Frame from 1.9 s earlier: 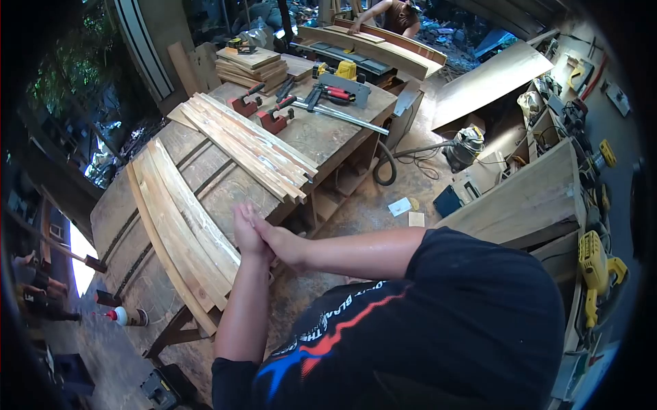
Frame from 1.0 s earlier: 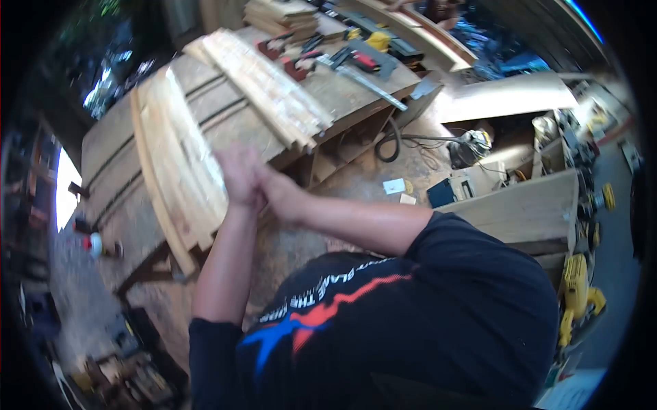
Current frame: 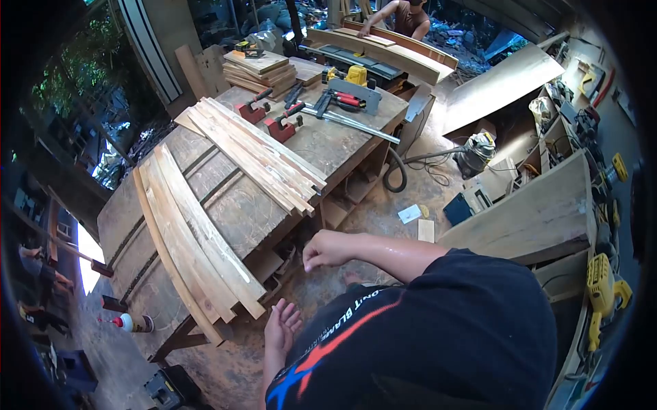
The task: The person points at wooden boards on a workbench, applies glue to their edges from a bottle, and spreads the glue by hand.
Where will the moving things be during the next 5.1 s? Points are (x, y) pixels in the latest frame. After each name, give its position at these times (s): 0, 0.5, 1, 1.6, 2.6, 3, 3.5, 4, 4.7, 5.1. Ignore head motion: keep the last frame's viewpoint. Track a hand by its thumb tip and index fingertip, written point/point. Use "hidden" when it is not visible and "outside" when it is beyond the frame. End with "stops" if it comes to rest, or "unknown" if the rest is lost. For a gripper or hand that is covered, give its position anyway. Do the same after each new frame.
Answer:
long pale wooden strip: (198, 218) (198, 218) (198, 218) (220, 241) (220, 245) (219, 249) (223, 245) (225, 248) stops
left hand: (271, 305)/(283, 300) (246, 310)/(262, 293) (247, 319)/(257, 297) (245, 315)/(258, 290) (239, 318)/(253, 289) (237, 320)/(251, 291) (242, 318)/(257, 286) (244, 322)/(259, 291) (251, 311)/(260, 291) (257, 297)/(259, 289)
right hand: (308, 269)/(309, 266) (288, 211)/(297, 213) (267, 258)/(241, 254) (279, 263)/(245, 269) (283, 267)/(256, 278) (277, 265)/(253, 277) (275, 267)/(243, 268) (286, 277)/(254, 285) (267, 247)/(240, 246) (275, 256)/(251, 273)

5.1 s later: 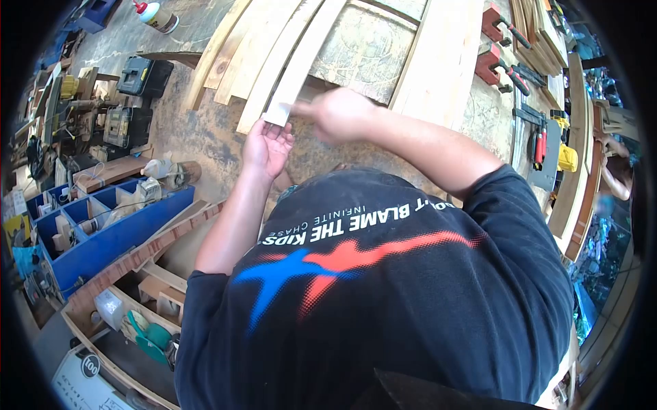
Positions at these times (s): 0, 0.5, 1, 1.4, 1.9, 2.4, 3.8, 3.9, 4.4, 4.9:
long pale wooden strip: (307, 51) (309, 49) (314, 43) (315, 46) (314, 48) (314, 47) (318, 45) stops
left hand: (262, 119)/(273, 115) (265, 119)/(276, 116) (266, 118)/(278, 116) (267, 121)/(279, 119) (268, 123)/(280, 122) (269, 122)/(281, 120) (273, 125)/(285, 125) stops
right hand: (320, 123)/(281, 102) (328, 92)/(296, 59) (341, 115)/(301, 90) (338, 109)/(303, 83) (344, 69)/(310, 38) (338, 102)/(297, 88) (368, 59)/(332, 30) (369, 58)/(336, 28) (357, 64)/(315, 39) (361, 42)/(320, 16)

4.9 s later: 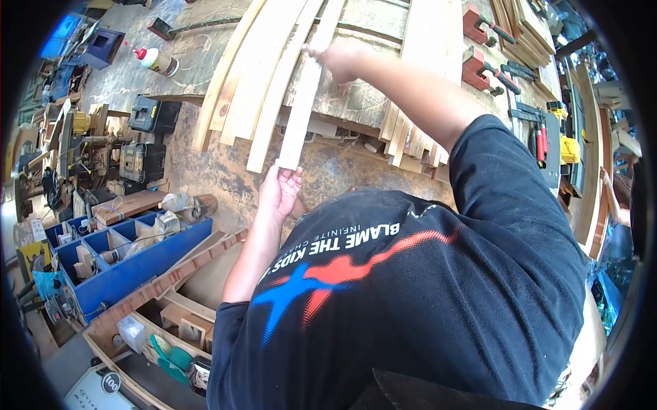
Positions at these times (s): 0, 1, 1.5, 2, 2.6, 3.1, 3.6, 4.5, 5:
long pale wooden strip: (310, 77) (315, 68) (316, 68) (314, 78) (302, 94) (294, 109) (304, 103) (311, 89) (310, 90)
left hand: (276, 163)/(287, 161) (279, 165)/(291, 163) (282, 167)/(293, 166) (277, 189)/(289, 179) (255, 212)/(268, 203) (252, 216)/(265, 205) (263, 221)/(274, 212) (265, 228)/(278, 220) (265, 227)/(280, 221)
right hand: (345, 73)/(304, 52) (358, 77)/(327, 52) (350, 81)/(320, 54) (327, 94)/(316, 62) (302, 142)/(297, 98) (287, 143)/(282, 104) (303, 113)/(311, 78) (335, 89)/(335, 48) (324, 67)/(313, 34)

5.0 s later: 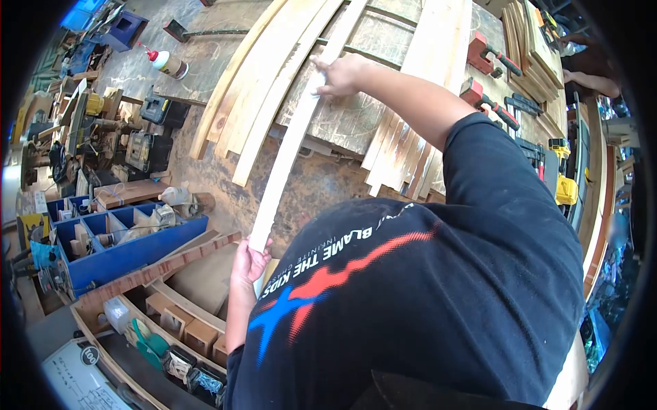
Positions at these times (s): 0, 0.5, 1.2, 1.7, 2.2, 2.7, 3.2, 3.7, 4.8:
right hand: (314, 93)/(308, 58) (327, 101)/(324, 65) (323, 112)/(319, 71) (324, 75)/(320, 48) (329, 82)/(341, 50) (323, 68)/(338, 40) (331, 70)/(346, 39) (326, 65)/(333, 34) (338, 41)/(346, 16)

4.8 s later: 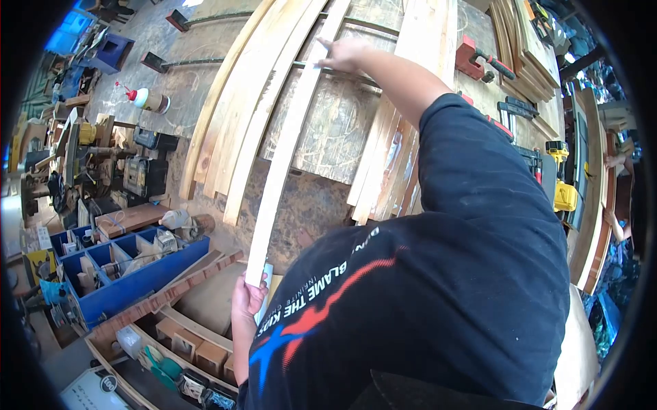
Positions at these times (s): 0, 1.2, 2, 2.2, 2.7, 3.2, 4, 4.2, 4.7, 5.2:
long pale wooden strip: (291, 129) (291, 124) (294, 118) (294, 117) (294, 116) stops
right hand: (314, 65)/(320, 35) (319, 63)/(328, 32) (334, 26)/(347, 6) (328, 34)/(337, 10) (326, 35)/(334, 15) (337, 20)/outside (334, 25)/(337, 7) (342, 13)/outside outside outside

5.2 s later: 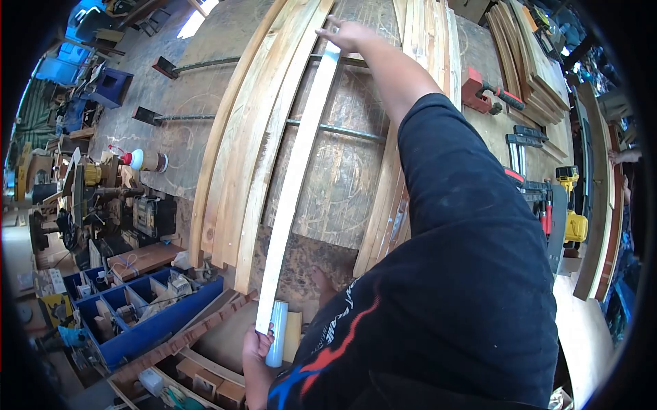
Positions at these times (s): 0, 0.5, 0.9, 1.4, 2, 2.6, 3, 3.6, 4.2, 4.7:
long pale wooden strip: (298, 164) (297, 162) (297, 161) (297, 161) (297, 167) (289, 204) (283, 223) (269, 267) (267, 269) (270, 264)
right hand: (318, 34)/(335, 18) (322, 38)/(335, 18) (327, 26)/(347, 10) (327, 54)/(331, 31) (338, 68)/(331, 40) (332, 139)/(310, 106) (303, 228)/(291, 187) (279, 316)/(250, 290) (293, 312)/(271, 286) (285, 294)/(268, 269)

